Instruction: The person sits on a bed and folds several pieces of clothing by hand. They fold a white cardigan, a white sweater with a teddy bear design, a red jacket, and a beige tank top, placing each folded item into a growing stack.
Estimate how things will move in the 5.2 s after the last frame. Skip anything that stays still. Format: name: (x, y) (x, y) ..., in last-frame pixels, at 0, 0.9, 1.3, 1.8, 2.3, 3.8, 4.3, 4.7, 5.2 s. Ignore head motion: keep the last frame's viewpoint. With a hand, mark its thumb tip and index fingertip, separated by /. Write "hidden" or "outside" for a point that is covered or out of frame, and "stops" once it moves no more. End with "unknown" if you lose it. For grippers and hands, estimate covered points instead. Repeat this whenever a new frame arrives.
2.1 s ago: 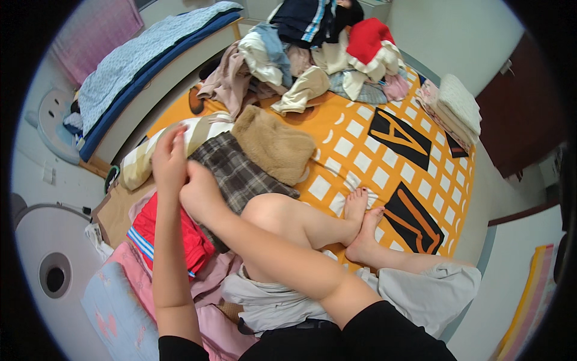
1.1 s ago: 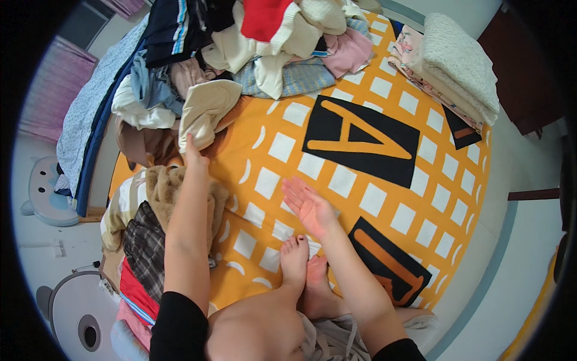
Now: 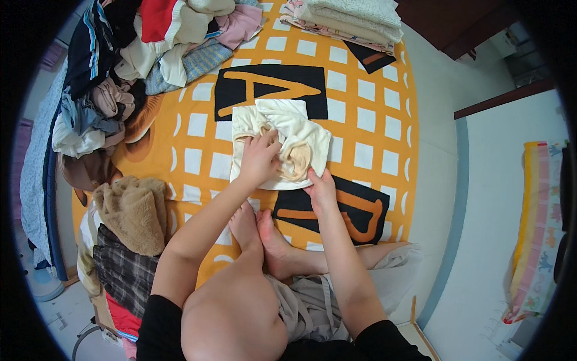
beige tank top with white lining: (281, 146) (289, 165) (286, 168) (280, 174) (310, 188) (305, 213) (302, 177) (326, 173) (302, 195)
left hand: (276, 153)/(278, 140) (338, 194)/(339, 182) (329, 206)/(325, 203) (323, 193)/(327, 193) (273, 143)/(291, 138) (334, 203)/(350, 197) (246, 142)/(244, 144) (266, 145)/(258, 127) (326, 192)/(328, 162)
right hand: (311, 167)/(311, 159) (362, 179)/(351, 167) (341, 193)/(335, 188) (333, 193)/(334, 186) (385, 195)/(393, 185) (294, 194)/(300, 172) (365, 163)/(356, 145) (407, 155)/(402, 136) (331, 201)/(352, 135)

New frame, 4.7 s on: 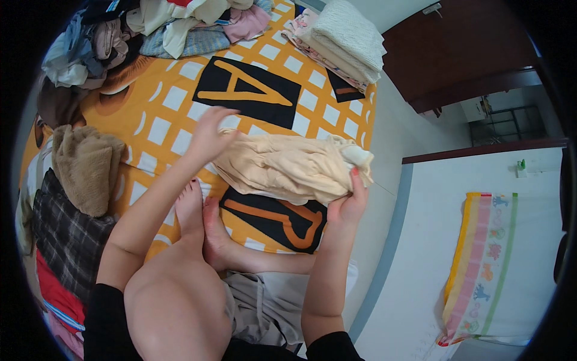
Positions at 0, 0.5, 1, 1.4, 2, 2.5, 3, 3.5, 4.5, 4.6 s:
beige tank top with white lining: (288, 166) (275, 173) (277, 161) (266, 164) (262, 179) (356, 45) (262, 144) (255, 161) (256, 153) (259, 151)
left hand: (235, 134)/(233, 116) (284, 183)/(291, 158) (230, 92)/(253, 98) (245, 117)/(292, 120) (255, 140)/(275, 170) outside (210, 199)/(210, 197) (185, 227)/(182, 226) (244, 77)/(243, 75) (241, 74)/(239, 73)
right hand: (359, 169)/(357, 154) (289, 189)/(317, 141) (353, 172)/(355, 162) (370, 170)/(343, 172) (329, 157)/(313, 151) (469, 125)/(462, 102) (284, 217)/(279, 218) (273, 238)/(276, 243) (317, 110)/(319, 102) (320, 108)/(321, 101)

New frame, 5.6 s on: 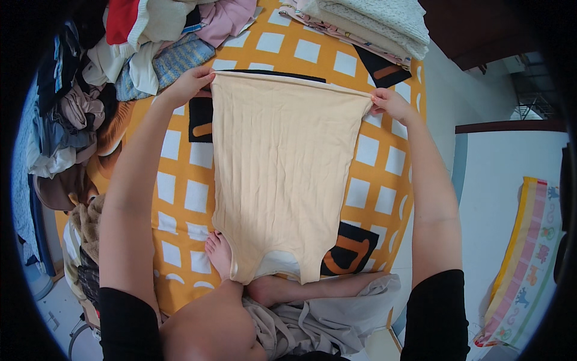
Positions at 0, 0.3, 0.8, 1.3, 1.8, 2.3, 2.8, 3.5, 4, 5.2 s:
beige tank top with white lining: (281, 171) (282, 168) (287, 162) (290, 155) (285, 153) (286, 156) (286, 152) (287, 152) (285, 157) (284, 161)
left hand: (215, 74)/(219, 77) (208, 67)/(218, 70) (233, 54)/(224, 57) (223, 119)/(221, 118) (218, 162)/(222, 170) (217, 178)/(222, 187) (217, 178)/(223, 186) (213, 176)/(220, 185) (238, 223)/(233, 227) (227, 246)/(218, 249)
right hand: (369, 95)/(365, 99) (376, 84)/(369, 86) (366, 85)/(369, 84) (358, 140)/(356, 147) (346, 181)/(341, 185) (334, 208)/(331, 203) (344, 199)/(344, 198) (349, 197)/(354, 199) (327, 227)/(328, 227) (318, 248)/(318, 245)

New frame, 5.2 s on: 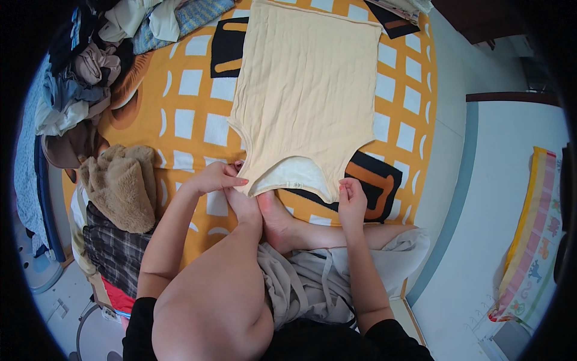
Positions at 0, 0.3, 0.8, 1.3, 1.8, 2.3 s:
left hand: (246, 183)/(236, 189) (245, 189)/(233, 190) (243, 181)/(231, 182) (299, 145)/(302, 115) (275, 135)/(258, 103) (301, 113)/(302, 83)
right hand: (341, 187)/(341, 184) (335, 188)/(338, 184) (332, 189)/(335, 184) (334, 143)/(355, 121) (333, 138)/(366, 125) (306, 109)/(313, 86)

